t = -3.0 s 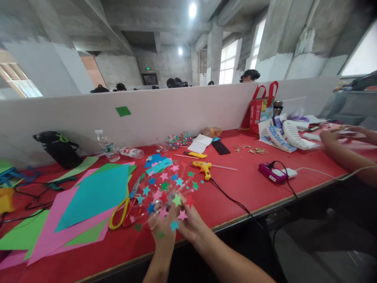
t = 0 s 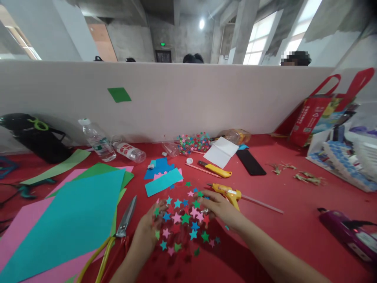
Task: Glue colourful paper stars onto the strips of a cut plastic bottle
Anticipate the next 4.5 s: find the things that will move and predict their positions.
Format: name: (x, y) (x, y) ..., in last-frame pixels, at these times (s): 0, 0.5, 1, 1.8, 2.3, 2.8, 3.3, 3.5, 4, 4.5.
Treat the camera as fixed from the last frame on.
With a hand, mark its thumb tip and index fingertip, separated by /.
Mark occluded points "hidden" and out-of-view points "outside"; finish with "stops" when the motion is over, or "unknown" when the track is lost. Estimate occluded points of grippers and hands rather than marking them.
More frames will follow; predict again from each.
small white battery light with thin wire: (153, 164) (153, 164) (153, 164) (153, 164) (152, 163) (151, 161) (149, 156) (151, 162) (180, 178) (203, 177)
yellow hot glue gun: (228, 193) (228, 193) (228, 193) (228, 193) (228, 193) (228, 193) (229, 193) (228, 190) (245, 183) (245, 183)
left hand: (165, 212)/(161, 203) (158, 200)/(164, 197) (163, 203)/(165, 199) (168, 226)/(171, 211) (154, 173)/(155, 169) (156, 164)/(153, 161) (154, 160)/(149, 153) (157, 167)/(152, 158) (188, 182)/(189, 170) (200, 187)/(203, 163)
right hand: (197, 198)/(196, 199) (198, 201)/(196, 199) (199, 198)/(197, 196) (198, 194)/(196, 194) (206, 187)/(201, 187) (214, 178)/(209, 178) (236, 214)/(233, 207) (245, 212)/(239, 205) (199, 181)/(196, 176) (202, 183)/(206, 175)

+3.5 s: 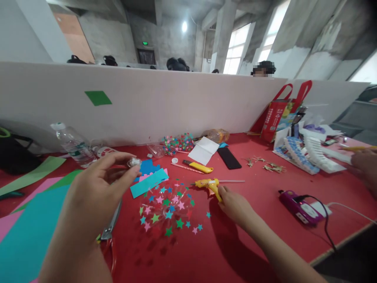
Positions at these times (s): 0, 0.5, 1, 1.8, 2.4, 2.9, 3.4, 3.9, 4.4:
small white battery light with thin wire: (134, 163) (162, 176) (180, 174) (183, 177) (163, 169) (181, 179) stops
yellow hot glue gun: (210, 185) (214, 174) stops
left hand: (139, 167)/(135, 160) (168, 177)/(169, 168) (179, 181)/(181, 161) (172, 188)/(185, 184) (165, 174)/(162, 168) (182, 183)/(183, 174) (183, 182)/(182, 173) (182, 181)/(182, 169) (180, 181)/(183, 174)
right hand: (223, 202)/(219, 197) (177, 175)/(175, 172) (180, 177)/(183, 171) (178, 199)/(178, 203) (191, 227)/(189, 221) (186, 183)/(184, 175) (193, 176)/(189, 177) (197, 175)/(200, 174) (191, 176)/(186, 169)

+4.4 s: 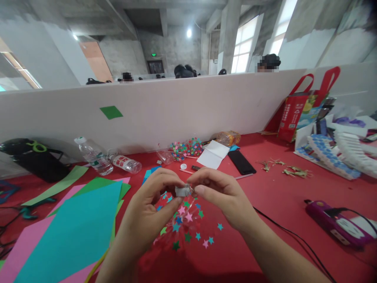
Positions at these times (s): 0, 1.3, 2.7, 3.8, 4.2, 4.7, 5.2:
small white battery light with thin wire: (184, 191) (170, 185) (161, 180) (162, 183) (171, 188) (161, 184) (168, 188)
left hand: (184, 194)/(185, 188) (174, 184)/(176, 178) (160, 175)/(163, 171) (171, 186)/(175, 179) (186, 186)/(186, 183) (177, 179)/(175, 182) (187, 184)/(183, 188)
right hand: (193, 190)/(188, 182) (209, 169)/(209, 166) (203, 174)/(202, 169) (195, 184)/(199, 177) (191, 191)/(191, 185) (195, 183)/(197, 177) (190, 191)/(194, 188)

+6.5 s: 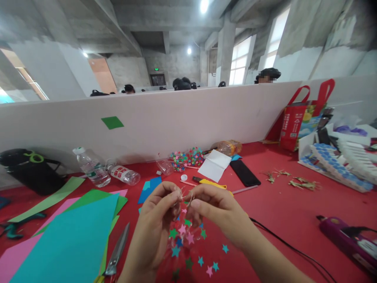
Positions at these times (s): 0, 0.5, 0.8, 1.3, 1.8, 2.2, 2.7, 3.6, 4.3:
small white battery light with thin wire: (176, 206) (179, 196) (183, 194) (185, 200) (193, 210) (191, 209) (190, 203) (185, 196) (190, 198)
left hand: (180, 191)/(176, 196) (181, 190)/(182, 183) (192, 191)/(189, 185) (190, 192)/(189, 185) (199, 194)/(202, 191) (194, 196)/(199, 192) (192, 195)/(195, 188) (180, 188)/(182, 181) (185, 206)/(184, 188)
right hand: (189, 203)/(189, 206) (194, 195)/(196, 202) (197, 193)/(200, 186) (198, 190)/(190, 192) (204, 190)/(198, 194) (199, 196)/(193, 201) (196, 195)/(191, 197) (188, 203)/(193, 190) (190, 207)/(192, 194)

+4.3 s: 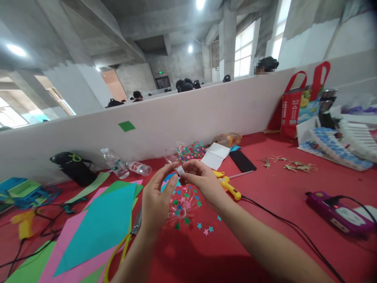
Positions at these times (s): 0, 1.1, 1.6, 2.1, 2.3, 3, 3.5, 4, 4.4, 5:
cut clear plastic bottle with paper stars: (180, 208) (180, 208) (180, 208) (170, 191) (165, 182) (155, 160) (159, 163) (160, 165) (158, 164) (152, 168)
small white battery light with thin wire: (180, 171) (177, 178) (194, 168) (216, 182) (204, 193) (193, 171) (196, 167) (191, 171) stops
left hand: (177, 175)/(177, 165) (178, 178)/(177, 170) (169, 241)/(168, 231) unknown
right hand: (179, 174)/(183, 169) (181, 181)/(176, 179) (199, 168)/(197, 163) (217, 183)/(215, 180) (206, 191)/(204, 188) (196, 167)/(188, 171) (199, 164)/(190, 167) (189, 172)/(183, 174) (187, 174)/(183, 174) (183, 173)/(187, 169)

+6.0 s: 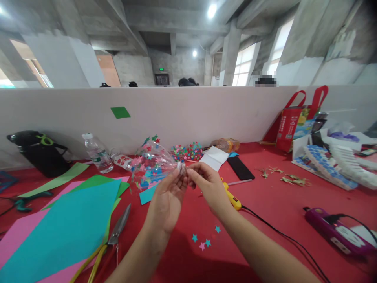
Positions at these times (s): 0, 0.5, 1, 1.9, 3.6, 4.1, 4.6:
cut clear plastic bottle with paper stars: (157, 161) (166, 158) (161, 163) (160, 160) (178, 165) (165, 155) (167, 155)
small white battery light with thin wire: hidden hidden hidden (192, 174) (185, 175) (184, 173) (184, 176)
left hand: (179, 170)/(181, 167) (180, 170)/(183, 168) (184, 172)/(186, 170) (181, 171)/(180, 170) (174, 168)/(169, 166) (180, 171)/(180, 173) (185, 173)/(187, 173)
right hand: (187, 172)/(187, 173) (187, 177)/(186, 181) (190, 173)/(184, 178) (191, 172)/(193, 166) (190, 174)/(191, 174) (184, 180)/(186, 175) (185, 179)/(189, 178)

